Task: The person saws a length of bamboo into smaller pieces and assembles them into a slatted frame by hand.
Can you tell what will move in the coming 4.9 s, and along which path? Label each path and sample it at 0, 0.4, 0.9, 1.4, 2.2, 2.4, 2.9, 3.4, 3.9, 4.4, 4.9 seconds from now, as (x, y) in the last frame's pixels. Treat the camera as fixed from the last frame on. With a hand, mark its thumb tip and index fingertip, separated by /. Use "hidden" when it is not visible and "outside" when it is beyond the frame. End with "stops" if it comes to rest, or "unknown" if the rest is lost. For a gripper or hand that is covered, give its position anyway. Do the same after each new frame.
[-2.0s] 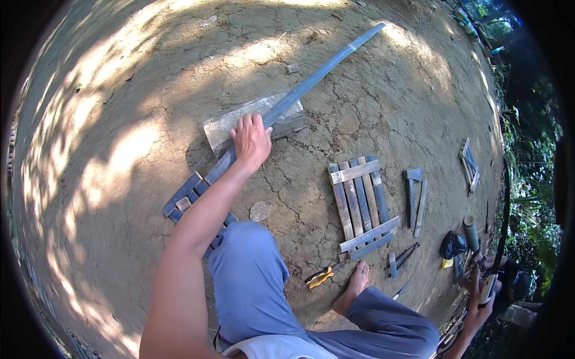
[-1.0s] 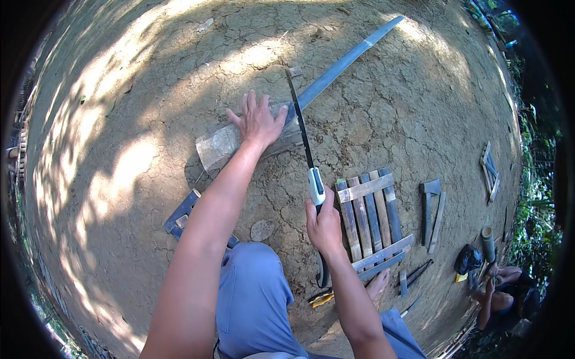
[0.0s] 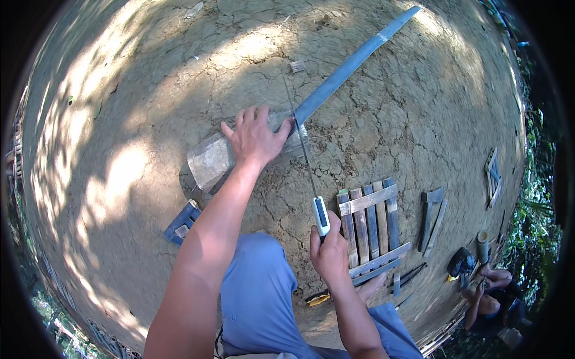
pruning saw with white and black handle: (316, 195) (317, 190) (314, 193) (316, 198) (312, 173) (310, 168) (312, 175) (310, 155) (311, 140) (318, 201) (309, 159)
left hand: (286, 123)/(263, 107) (287, 122)/(263, 107) (286, 119)/(264, 107) (286, 116)/(264, 108) (289, 118)/(265, 108) (288, 118)/(264, 108) (289, 117)/(265, 107) (281, 112)/(266, 107) (278, 116)/(266, 116) (287, 115)/(260, 113) (277, 114)/(258, 114)
right hand: (315, 230)/(328, 211) (315, 227)/(329, 208) (313, 228)/(327, 208) (313, 232)/(328, 214) (311, 209)/(324, 190) (309, 205)/(321, 187) (311, 211)/(324, 194) (308, 195)/(323, 176) (313, 175)/(323, 162) (315, 236)/(330, 217) (308, 195)/(320, 179)

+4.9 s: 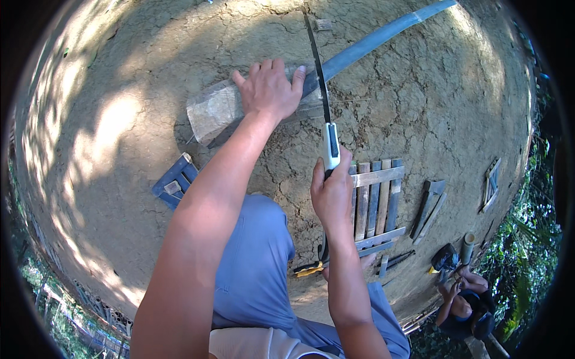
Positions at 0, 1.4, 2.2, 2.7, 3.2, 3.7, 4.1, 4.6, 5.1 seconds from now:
pruning saw with white and black handle: (329, 123) (329, 139) (330, 142) (332, 172) (327, 135) (325, 124) (322, 141) (328, 177) (322, 98)
long blue-grey bamboo strip: (333, 66) (334, 69) (334, 67) (334, 65) (336, 64) (331, 67) (321, 67) (326, 64) (328, 67)
left hand: (299, 70)/(276, 66) (314, 75)/(281, 68) (313, 78)/(281, 69) (309, 74)/(276, 62) (301, 68)/(279, 62) (295, 72)/(279, 64) (291, 74)/(277, 69) stops
right hand: (321, 162)/(337, 147) (322, 176)/(338, 159) (323, 182)/(338, 165) (323, 199)/(340, 182) (319, 174)/(337, 156) (318, 164)/(333, 149) (314, 189)/(329, 173) (320, 208)/(335, 192) (322, 148)/(334, 134)

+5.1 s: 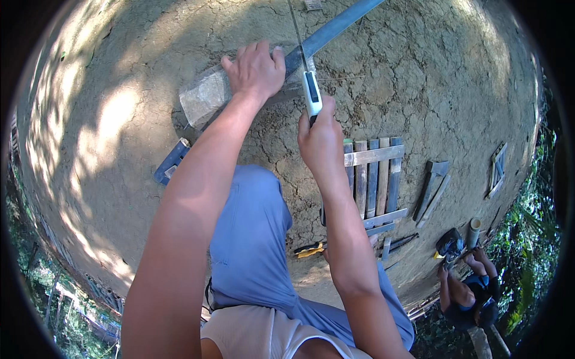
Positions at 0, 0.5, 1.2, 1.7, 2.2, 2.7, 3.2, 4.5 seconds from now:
pruning saw with white and black handle: (307, 74) (331, 145) (306, 158) (268, 114) (287, 132) (308, 103) (327, 107) (340, 96)
long blue-grey bamboo strip: (314, 43) (280, 35) (271, 48) (253, 56) (265, 66) (278, 44) (304, 28) outside
left hand: (274, 50)/(264, 47) (263, 42)/(261, 50) (245, 102)/(217, 105) (232, 110)/(209, 115) (244, 126)/(223, 128) (250, 89)/(230, 82) (262, 72)/(250, 43) (278, 70)/(266, 62)
right hand: (310, 124)/(322, 109) (328, 178)/(342, 163) (305, 196)/(320, 179) (269, 155)/(283, 138) (288, 168)/(302, 148) (301, 144)/(319, 125) (315, 145)/(332, 128) (338, 133)/(348, 115)

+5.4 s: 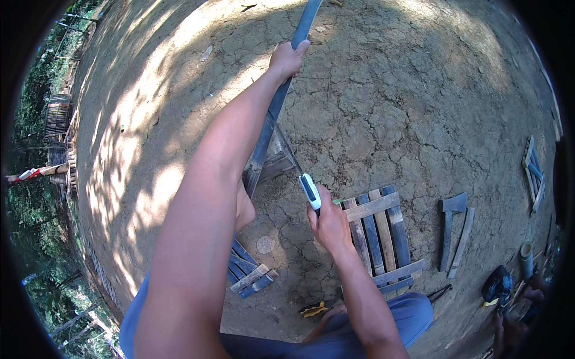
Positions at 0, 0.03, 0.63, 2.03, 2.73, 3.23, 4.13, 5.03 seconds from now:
pruning saw with white and black handle: (303, 175) (303, 175) (306, 189) (314, 194) (292, 170) (299, 175) (289, 150) (300, 177)
long blue-grey bamboo strip: (278, 101) (280, 101) (294, 113) (276, 104) (272, 118) (264, 123) (268, 126) (260, 131)
left hand: (308, 42)/(300, 58) (312, 47)/(302, 63) (347, 81)/(327, 90) (300, 52)/(289, 54) (259, 171)/(242, 164) (264, 172)/(251, 183) stops
right hand: (311, 207)/(318, 186) (312, 208)/(319, 187) (315, 226)/(323, 205) (321, 221)/(326, 201) (299, 201)/(308, 185) (310, 207)/(317, 189) (306, 188)/(312, 169) (312, 201)/(318, 182)

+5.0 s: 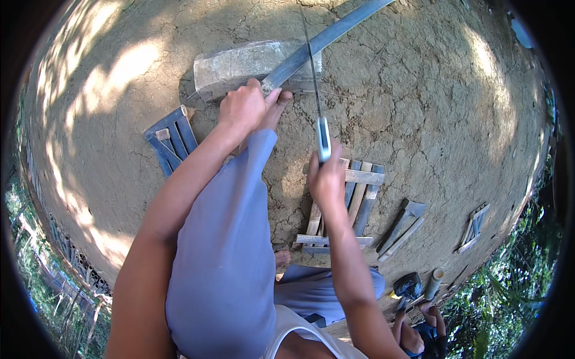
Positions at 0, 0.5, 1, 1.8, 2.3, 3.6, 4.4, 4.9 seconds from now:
pruning saw with white and black handle: (321, 118) (328, 132) (324, 82) (327, 90) (399, 96) (368, 124) (363, 137) (331, 127)
long blue-grey bamboo strip: (311, 48) (317, 47) (319, 54) (324, 48) (380, 4) (380, 4) (416, 29) (415, 35)
short blue-grey bamboo slat: hidden hidden hidden hidden (276, 100) (262, 84) (260, 85) (282, 89)
left hand: (285, 92)/(256, 95) (287, 93)/(258, 96) (289, 95)/(258, 96) (290, 94)/(259, 95) (272, 109)/(276, 97) (275, 70)/(268, 89) (281, 71)/(268, 85) (302, 71)/(288, 95)
right hand: (322, 148)/(337, 133) (324, 162)/(341, 145) (321, 134)/(336, 118) (321, 125)/(339, 111) (349, 128)/(363, 126) (338, 147)/(341, 150) (335, 164)/(343, 167) (319, 162)/(334, 151)

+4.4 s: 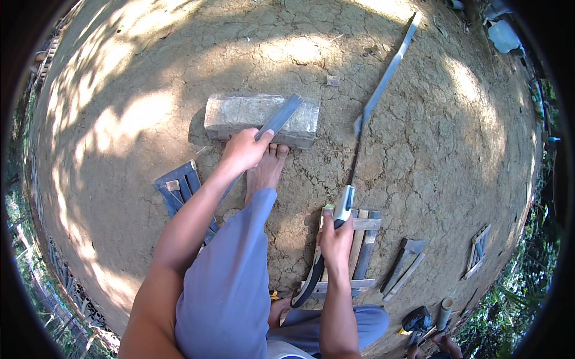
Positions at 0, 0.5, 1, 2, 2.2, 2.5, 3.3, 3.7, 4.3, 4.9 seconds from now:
pruning saw with white and black handle: (349, 186) (320, 180) (321, 178) (313, 189) (314, 190) (316, 195) (320, 196) (322, 187) (330, 200) (325, 213)
short blue-grey bamboo slat: (254, 145) (274, 148) (261, 144) (265, 159) (266, 158) (266, 159) (270, 155) (273, 155) stops
left hand: (272, 132)/(261, 145) (291, 130)/(280, 153) (282, 136)/(267, 115) (290, 114)/(284, 144) (291, 112)/(284, 143) (291, 114)/(285, 143) (291, 116)/(286, 141) stops
right hand: (326, 213)/(334, 215) (312, 212)/(324, 202) (314, 208)/(327, 197) (310, 220)/(322, 206) (311, 222)/(322, 209) (314, 225)/(326, 211) (318, 224)/(327, 211) (320, 218)/(329, 206) (324, 228)/(331, 217) (321, 235)/(324, 229)

